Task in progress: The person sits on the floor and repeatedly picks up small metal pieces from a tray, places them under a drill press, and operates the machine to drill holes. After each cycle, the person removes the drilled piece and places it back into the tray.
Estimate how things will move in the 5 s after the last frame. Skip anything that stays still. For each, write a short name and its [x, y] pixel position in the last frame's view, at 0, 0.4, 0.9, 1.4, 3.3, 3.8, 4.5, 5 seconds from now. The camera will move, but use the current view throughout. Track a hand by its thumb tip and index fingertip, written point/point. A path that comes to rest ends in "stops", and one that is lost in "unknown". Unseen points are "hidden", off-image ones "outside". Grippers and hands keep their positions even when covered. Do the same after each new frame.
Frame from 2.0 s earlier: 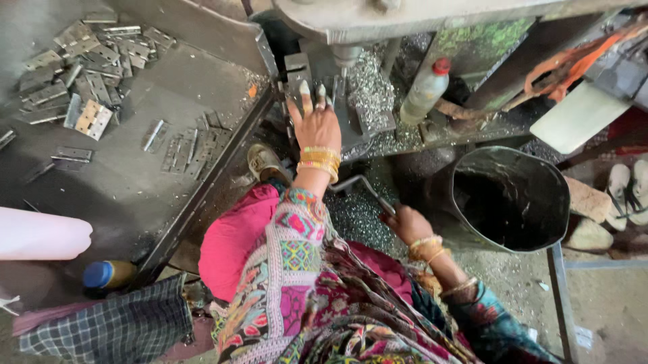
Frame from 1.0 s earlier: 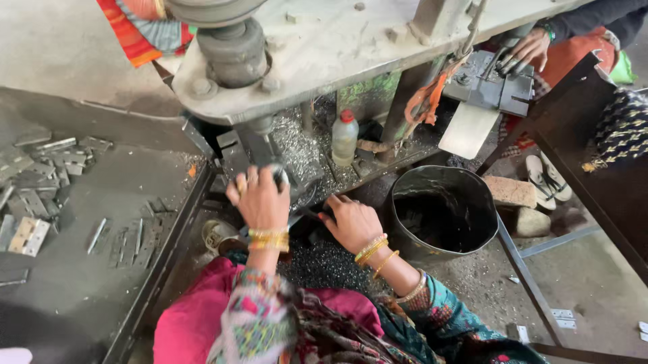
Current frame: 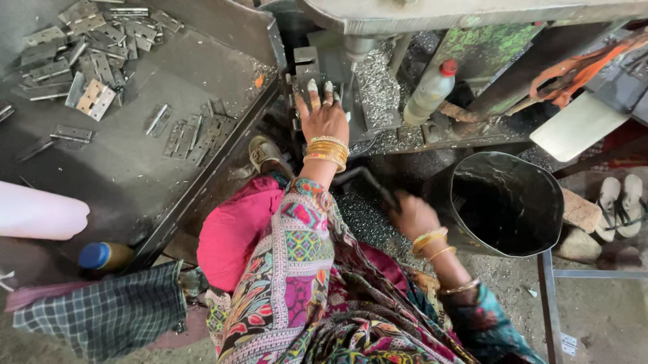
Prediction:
bent metal lever handle: [373, 182] [371, 181] [370, 184] [372, 182] [388, 158] [390, 156] [372, 164] [374, 164]
left hand: [338, 112]/[332, 101] [336, 114]/[333, 103] [338, 103]/[335, 89] [343, 99]/[340, 87] unknown
right hand: [385, 208]/[396, 195] [385, 208]/[393, 203] [385, 212]/[391, 207] [381, 211]/[392, 209] [391, 166]/[398, 168] [394, 166]/[399, 168] [393, 169]/[400, 171] [401, 166]/[409, 169]

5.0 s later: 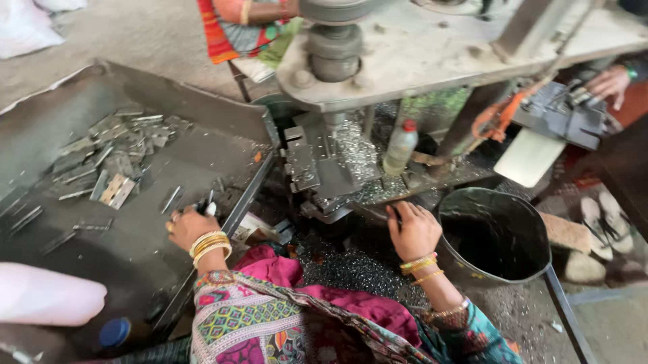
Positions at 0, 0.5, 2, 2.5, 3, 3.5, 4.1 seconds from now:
steel hinge: hidden hidden [202, 197] [219, 198] [218, 196] [272, 186] [337, 173]
left hand: [209, 213]/[193, 212] [213, 209]/[195, 211] [197, 204]/[183, 196] [230, 206]/[220, 196] [222, 207]/[220, 193] [282, 190]/[285, 172] [342, 190]/[332, 175]
right hand: [389, 208]/[397, 210] [392, 212]/[400, 216] [393, 215]/[401, 217] [395, 215]/[402, 217] [394, 215]/[401, 218] [391, 218]/[399, 218] [387, 233]/[397, 222]

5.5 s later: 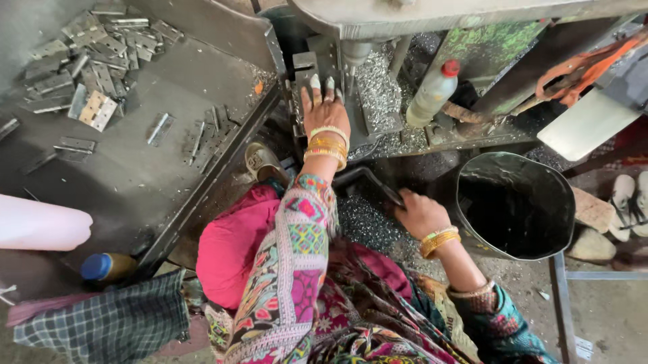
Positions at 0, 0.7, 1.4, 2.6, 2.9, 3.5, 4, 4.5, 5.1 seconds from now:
bent metal lever handle: [373, 180] [378, 168] [368, 169] [372, 182] [372, 185] [373, 183] [372, 170] [367, 169] [367, 168]
steel hinge: [341, 93] [358, 138] [343, 122] [339, 93] hidden hidden hidden hidden hidden
left hand: [336, 108]/[335, 91] [354, 154]/[352, 137] [346, 138]/[342, 126] [335, 111]/[332, 93] [337, 109]/[333, 94] [327, 102]/[323, 89] [222, 135]/[208, 132] [222, 139]/[203, 138] [222, 139]/[219, 126]
right hand: [395, 211]/[403, 199] [396, 168]/[412, 162] [385, 171]/[403, 166] [390, 209]/[399, 198] [389, 215]/[395, 206] [394, 218]/[402, 207] [411, 162]/[415, 166] stops

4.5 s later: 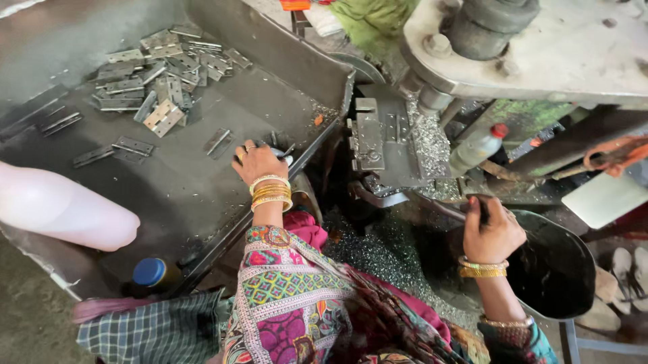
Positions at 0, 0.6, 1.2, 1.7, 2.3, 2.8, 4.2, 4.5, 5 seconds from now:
steel hinge: [281, 152] [291, 151] [293, 151] [294, 150] [293, 151] [293, 150] [285, 138] [294, 146] [292, 138]
left hand: [287, 159]/[269, 155] [285, 158]/[284, 146] [287, 158]/[287, 146] [290, 156]/[288, 147] [289, 157]/[287, 147] [290, 155]/[286, 146] [285, 152]/[284, 137] [293, 157]/[294, 142] [291, 154]/[292, 139]

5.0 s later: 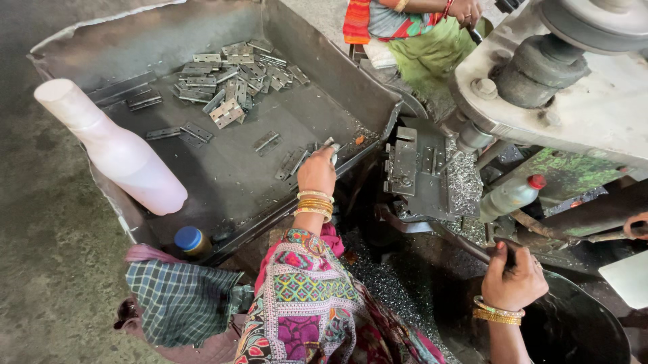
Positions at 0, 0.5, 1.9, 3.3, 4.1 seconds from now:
bent metal lever handle: [456, 238] [457, 230] [426, 251] [439, 241] [453, 239]
steel hinge: [332, 150] hidden [428, 171] [434, 170] [429, 191]
left hand: [329, 163]/[332, 150] [400, 184]/[408, 175] [425, 185]/[421, 169] [441, 190]/[425, 171] [427, 208]/[418, 197]
right hand: [501, 243]/[502, 249] [493, 240]/[496, 243] [441, 286]/[447, 283] [456, 267]/[470, 262] [467, 247]/[479, 248]

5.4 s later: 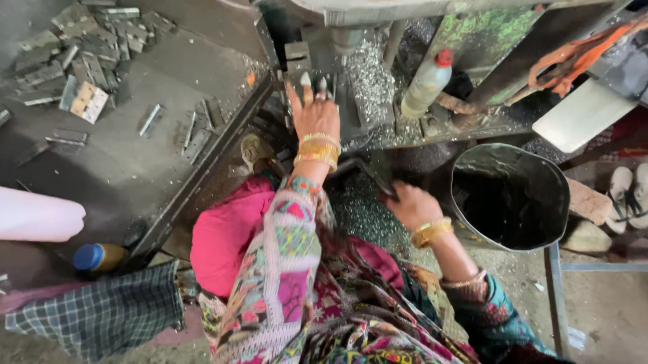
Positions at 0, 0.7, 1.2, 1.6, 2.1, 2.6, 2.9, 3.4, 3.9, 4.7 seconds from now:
bent metal lever handle: [370, 174] [373, 172] [355, 162] [358, 167] [358, 166] [362, 155] [365, 153] [375, 177] [372, 176] [371, 172]
steel hinge: hidden hidden hidden hidden [190, 103] [314, 91] [344, 113] [341, 94] stops
left hand: [326, 102]/[324, 98] [333, 86]/[330, 70] [282, 95]/[271, 76] [217, 122]/[187, 107] [190, 121]/[183, 106] [318, 101]/[311, 80] [345, 129]/[332, 118] [342, 111]/[332, 93] [336, 106]/[333, 93] [336, 105]/[331, 105]
right hand: [386, 200]/[394, 196] [381, 199]/[392, 193] [384, 156]/[394, 154] [389, 158]/[399, 165] [391, 155]/[403, 163] [388, 150]/[402, 155] [385, 153]/[401, 157] [391, 201]/[401, 188] [391, 203]/[400, 196] [389, 200]/[399, 187]

